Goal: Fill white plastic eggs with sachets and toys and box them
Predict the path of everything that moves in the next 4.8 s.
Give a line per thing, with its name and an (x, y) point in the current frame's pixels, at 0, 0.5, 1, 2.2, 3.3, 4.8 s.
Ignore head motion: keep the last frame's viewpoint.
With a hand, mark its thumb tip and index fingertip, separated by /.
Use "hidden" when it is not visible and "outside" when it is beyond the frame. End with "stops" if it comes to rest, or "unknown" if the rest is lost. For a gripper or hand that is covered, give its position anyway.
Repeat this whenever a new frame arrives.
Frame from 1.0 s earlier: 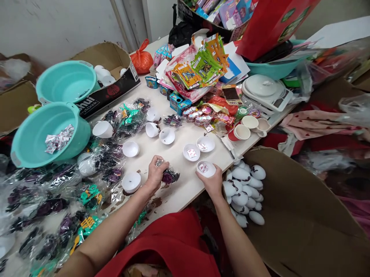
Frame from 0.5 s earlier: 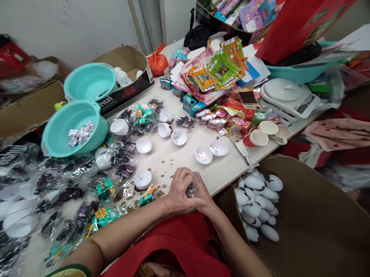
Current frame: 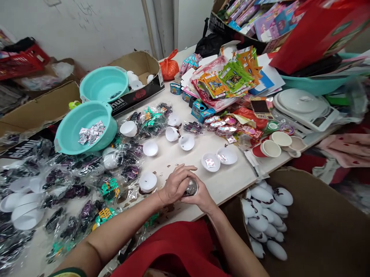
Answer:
white egg bottom half with sachet: (191, 189) (197, 184) (199, 188) (201, 199) (200, 192) (198, 185)
dark toy in clear wrapper: (191, 187) (203, 177) (205, 181) (195, 199) hidden hidden
white egg top with brown markings: (187, 142) (188, 141) (177, 169) (189, 190) (185, 189) (184, 184)
left hand: (190, 178)/(196, 179) (187, 148)/(191, 145) (178, 157)/(174, 156) (191, 199)/(195, 180) (192, 181)/(187, 177) (190, 172)/(185, 173)
right hand: (180, 200)/(183, 176) (197, 185)/(200, 172) (199, 188)/(203, 177) (194, 207)/(194, 179) (194, 199)/(195, 176) (189, 195)/(192, 174)

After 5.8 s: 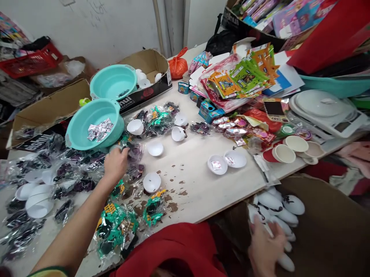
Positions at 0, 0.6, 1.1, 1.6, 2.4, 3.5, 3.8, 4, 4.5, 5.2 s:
white egg bottom half with sachet: (217, 165) (217, 165) (217, 165) (217, 165) hidden (216, 189) (214, 192) (208, 198) (216, 196) (217, 190)
dark toy in clear wrapper: (123, 152) (192, 182) (205, 182) (222, 158) (205, 180) (221, 182) (216, 183) hidden hidden hidden
white egg top with brown markings: (179, 134) (179, 134) (179, 134) (179, 134) (179, 134) (188, 158) (193, 169) (208, 189) (205, 191) (201, 185)
left hand: (126, 158)/(129, 149) (200, 188)/(191, 171) (212, 184)/(210, 174) (220, 152)/(222, 149) (215, 181)/(218, 182) (195, 161)/(188, 152) (197, 178)/(199, 161) (210, 200)/(215, 182) (204, 202)/(214, 186) (208, 192)/(208, 175)

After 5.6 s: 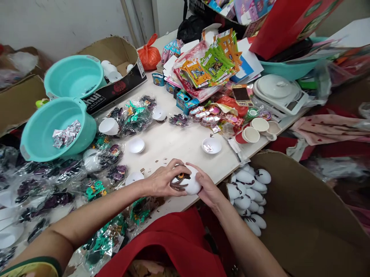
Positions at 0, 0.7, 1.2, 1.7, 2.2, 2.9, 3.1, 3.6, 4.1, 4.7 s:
white egg bottom half with sachet: (195, 180) (196, 177) (193, 178) (186, 179) (189, 179) (180, 184) (180, 184) (183, 181) (180, 184) (180, 182)
white egg top with brown markings: (183, 178) (177, 175) (176, 176) (172, 177) (170, 180) (160, 185) stops
left hand: (185, 196)/(190, 172) (181, 185)/(181, 164) (181, 184)/(179, 165) (177, 174)/(175, 166) (172, 168)/(173, 174) (165, 173)/(168, 182) (165, 171)/(166, 177) (167, 196)/(168, 172) (167, 196)/(167, 171) (166, 168)/(165, 173)
right hand: (195, 174)/(188, 163) (180, 190)/(187, 165) (181, 181)/(186, 164) (181, 174)/(181, 164) (181, 177)/(183, 166) (172, 201)/(174, 171) (170, 200)/(176, 172) (177, 192)/(177, 166) (171, 188)/(173, 169) (168, 189)/(176, 170)

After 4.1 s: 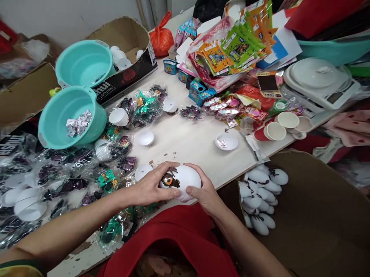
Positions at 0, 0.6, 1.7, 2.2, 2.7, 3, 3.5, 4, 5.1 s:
white egg top with brown markings: (119, 117) (119, 117) (119, 120) (151, 156) (162, 154) stops
white egg bottom half: (146, 138) (146, 138) (146, 138) (146, 138) (146, 138) (146, 139) (160, 135) (178, 143) (178, 143)
small silver sachet: hidden hidden hidden hidden hidden (79, 130) (158, 137) (179, 143) (179, 143)
dark toy in clear wrapper: hidden hidden hidden hidden hidden hidden (113, 115) (110, 113) (183, 180)
left hand: (180, 193)/(180, 167) (178, 163)/(176, 168) (127, 129)/(128, 130) (137, 151)/(136, 145) (87, 129)/(82, 130) (83, 128)/(79, 131) (150, 123)/(148, 116) (118, 113)/(123, 115) (188, 173)/(191, 175)

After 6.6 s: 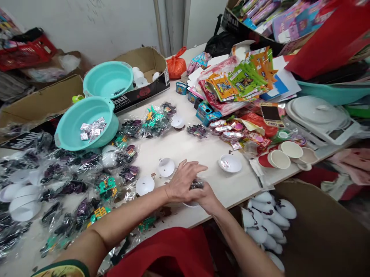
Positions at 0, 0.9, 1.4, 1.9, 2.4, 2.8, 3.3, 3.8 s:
white egg top with brown markings: (166, 167) (171, 165) (185, 182) (180, 177) (186, 182) (185, 182) (183, 186) (182, 187)
white egg bottom half: hidden (202, 194) (191, 198) (192, 188) (199, 187) (202, 186) (199, 190) (198, 191)
dark toy in clear wrapper: (197, 185) (206, 185) (195, 187) (189, 184) hidden hidden hidden hidden
left hand: (201, 186)/(202, 169) (176, 172)/(176, 162) (192, 180)/(189, 170) (186, 178)/(185, 166) (187, 190)/(192, 172) (187, 195)/(191, 173) (185, 202)/(193, 179) (189, 185)/(186, 172)

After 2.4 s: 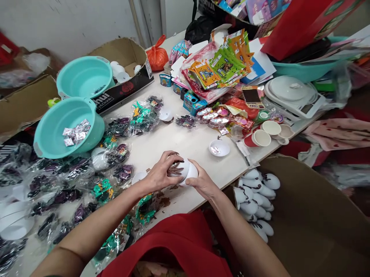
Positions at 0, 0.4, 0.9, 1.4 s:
left hand: (180, 178)/(183, 161) (179, 183)/(181, 162) (177, 189)/(184, 166) (181, 173)/(178, 162)
right hand: (185, 180)/(184, 159) (182, 186)/(185, 158) (183, 186)/(182, 161) (184, 176)/(184, 167)

